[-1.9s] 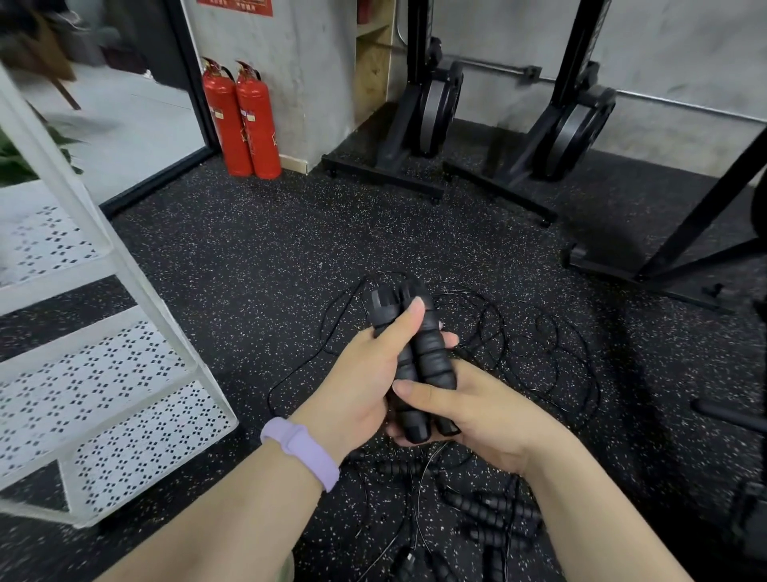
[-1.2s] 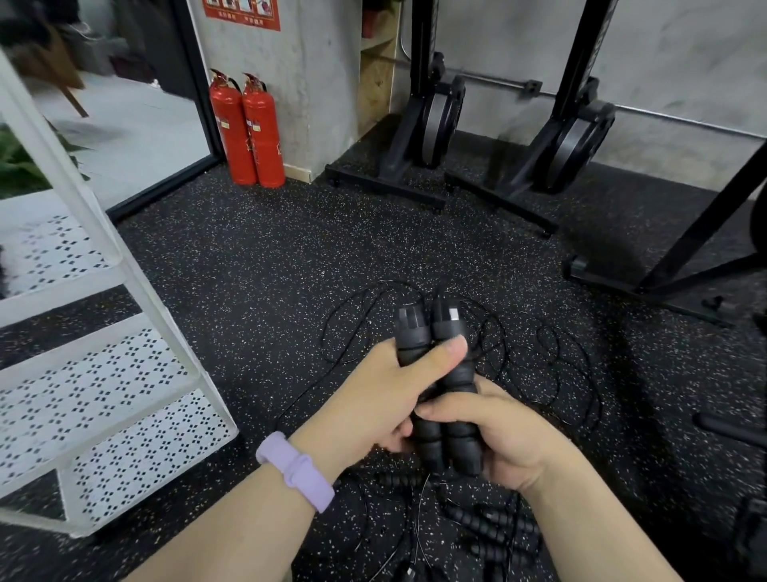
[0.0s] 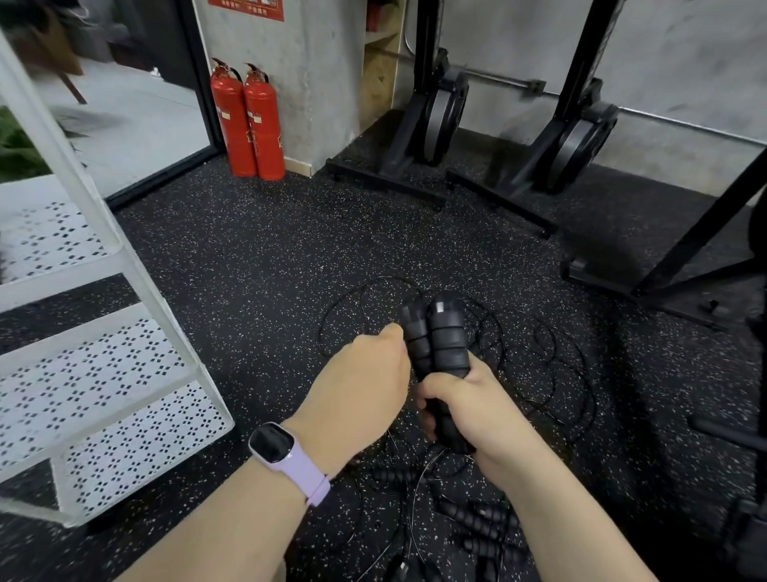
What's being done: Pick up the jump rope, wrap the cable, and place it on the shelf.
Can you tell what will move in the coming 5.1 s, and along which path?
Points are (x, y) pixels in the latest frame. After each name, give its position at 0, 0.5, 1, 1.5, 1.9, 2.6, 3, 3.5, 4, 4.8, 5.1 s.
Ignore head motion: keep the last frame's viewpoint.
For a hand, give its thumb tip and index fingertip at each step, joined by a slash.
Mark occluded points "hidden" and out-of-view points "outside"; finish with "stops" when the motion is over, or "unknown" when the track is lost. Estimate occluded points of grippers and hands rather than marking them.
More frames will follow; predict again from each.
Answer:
black jump rope with foam handles: (439, 358) (408, 366) (429, 370) (483, 337) (415, 436) (432, 386) (430, 370) (452, 370) (424, 460) (409, 396) (430, 367)
left hand: (398, 342)/(390, 357) (409, 319)/(408, 354) (426, 316)/(435, 344) (394, 352)/(368, 388) (416, 389)/(386, 395) (428, 345)/(426, 366) (407, 342)/(409, 368) (407, 352)/(374, 378) (425, 361)/(407, 384) (387, 358)/(399, 335) (388, 315)/(402, 346)
right hand: (418, 392)/(422, 377) (376, 407)/(387, 325) (407, 411)/(400, 328) (453, 365)/(480, 290) (431, 477)/(384, 387) (432, 442)/(428, 313) (428, 428)/(428, 305) (451, 414)/(440, 321) (453, 535)/(380, 420) (404, 460)/(399, 327) (424, 425)/(432, 293)

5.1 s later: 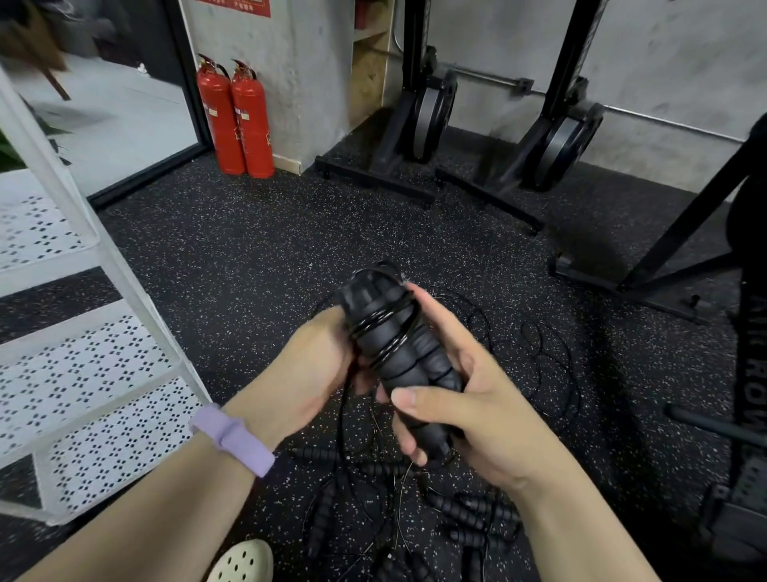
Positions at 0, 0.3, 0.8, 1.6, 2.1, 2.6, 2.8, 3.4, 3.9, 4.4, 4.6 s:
black jump rope with foam handles: (401, 353) (501, 318) (395, 458) (419, 353) (471, 328) (386, 457) (382, 443) (392, 371) (441, 329) (454, 319) (441, 327)
left hand: (364, 305)/(377, 335) (366, 330)/(347, 352) (395, 368)/(380, 387) (387, 352)/(389, 366) (392, 327)/(360, 355) (401, 400)/(352, 410) (407, 360)/(361, 402) (381, 336)/(364, 368) (414, 324)/(426, 328) (411, 324)/(407, 346) (405, 333)/(393, 346)
right hand: (391, 407)/(400, 280) (473, 343)/(515, 266) (418, 506)/(363, 416) (413, 409)/(405, 289) (452, 368)/(482, 282) (414, 504)/(362, 418) (402, 495)/(360, 394) (387, 427)/(381, 311) (426, 368)/(419, 290) (432, 354)/(428, 297) (423, 364)/(463, 277)

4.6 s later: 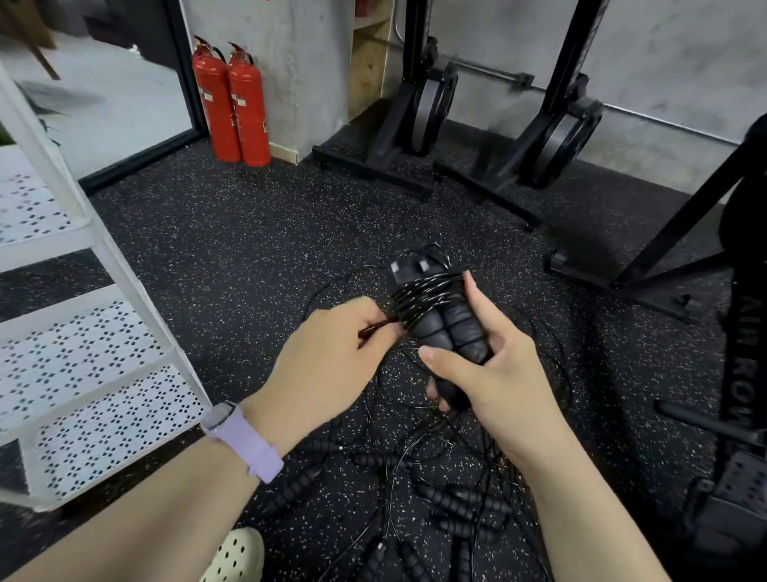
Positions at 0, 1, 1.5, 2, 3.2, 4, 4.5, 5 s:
black jump rope with foam handles: (440, 317) (413, 342) (468, 305) (412, 392) (407, 323) (433, 321) (406, 401) (431, 390)
left hand: (403, 322)/(391, 335) (379, 358)/(376, 349) (388, 328)/(361, 352) (411, 393)/(384, 384) (385, 334)/(393, 357) (386, 330)/(381, 369) (411, 391)/(422, 396) (424, 369)/(434, 345)
right hand: (420, 353)/(462, 267) (413, 400)/(392, 314) (441, 340)/(448, 287) (409, 436)/(388, 374) (392, 361)/(384, 287) (411, 344)/(446, 282) (371, 433)/(378, 365) (415, 400)/(411, 361)

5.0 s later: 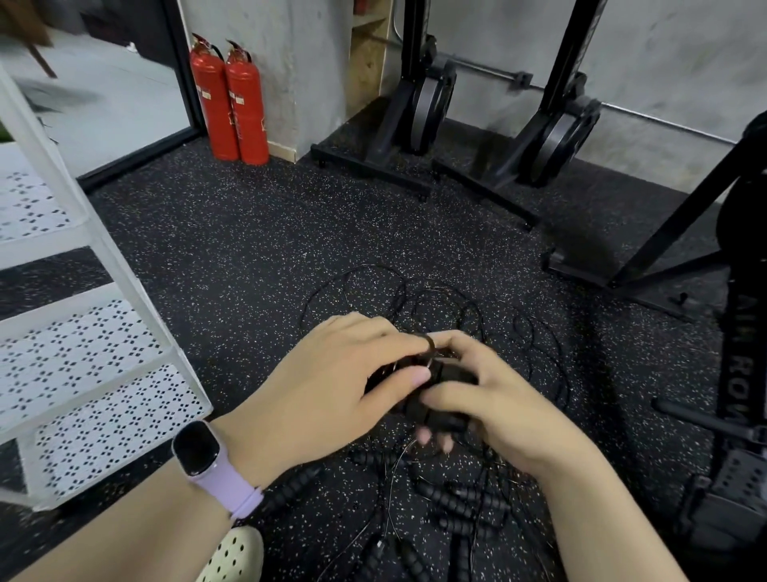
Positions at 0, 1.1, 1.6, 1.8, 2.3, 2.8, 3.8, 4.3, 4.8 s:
black jump rope with foam handles: (431, 386) (441, 340) (433, 344) (431, 343) (420, 349) (397, 381) (412, 420) (436, 431) (438, 432)
left hand: (425, 366)/(434, 342) (430, 323)/(440, 295) (418, 328)/(446, 301) (417, 323)/(445, 286) (409, 296)/(416, 272) (399, 299)/(394, 290) (391, 308)/(367, 342) (436, 315)/(418, 369) (442, 329)/(419, 392)

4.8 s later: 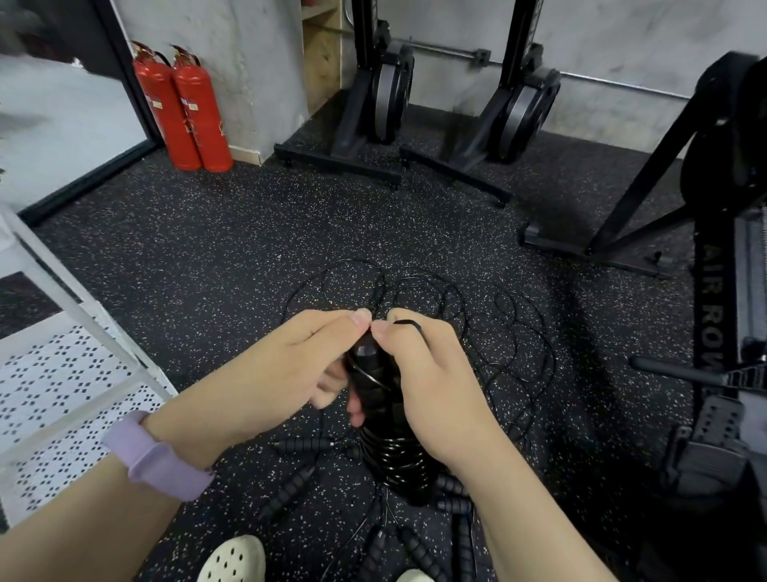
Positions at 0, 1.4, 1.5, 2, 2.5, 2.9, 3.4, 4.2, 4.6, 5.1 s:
black jump rope with foam handles: (386, 418) (391, 335) (386, 326) (322, 322) (373, 296) (375, 299) (325, 298) outside outside outside
left hand: (381, 313)/(361, 379) (333, 300)/(336, 280) (328, 303)/(330, 281) (323, 280)/(360, 302) (350, 287)/(387, 327) (325, 285)/(337, 270) (290, 259)/(306, 268) outside outside outside
right hand: (375, 326)/(381, 360) (408, 295)/(383, 280) (398, 286)/(383, 267) (303, 389)/(295, 340) (392, 280)/(373, 283) (371, 284)/(389, 272) (348, 266)/(327, 267) outside outside outside

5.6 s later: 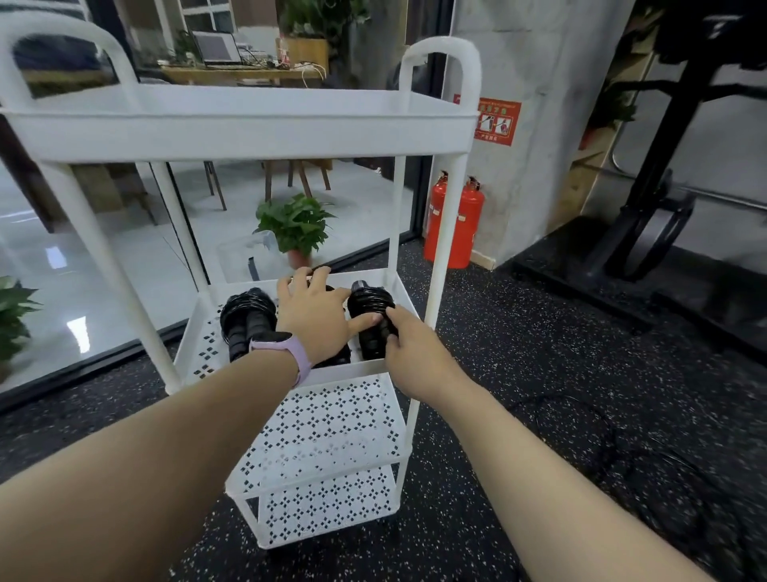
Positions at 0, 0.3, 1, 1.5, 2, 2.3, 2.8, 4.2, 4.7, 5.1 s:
black jump rope with foam handles: (370, 318) (388, 327) (388, 327) (388, 327) (388, 327) (388, 327) (388, 327) (388, 327) hidden hidden
left hand: (377, 313)/(350, 298) (396, 271)/(375, 313) (565, 454)/(573, 424) (518, 568)/(516, 558) outside outside outside outside outside outside
right hand: (399, 337)/(379, 329) (451, 352)/(427, 329) (664, 498)/(643, 468) outside/(590, 565) outside outside outside outside outside outside

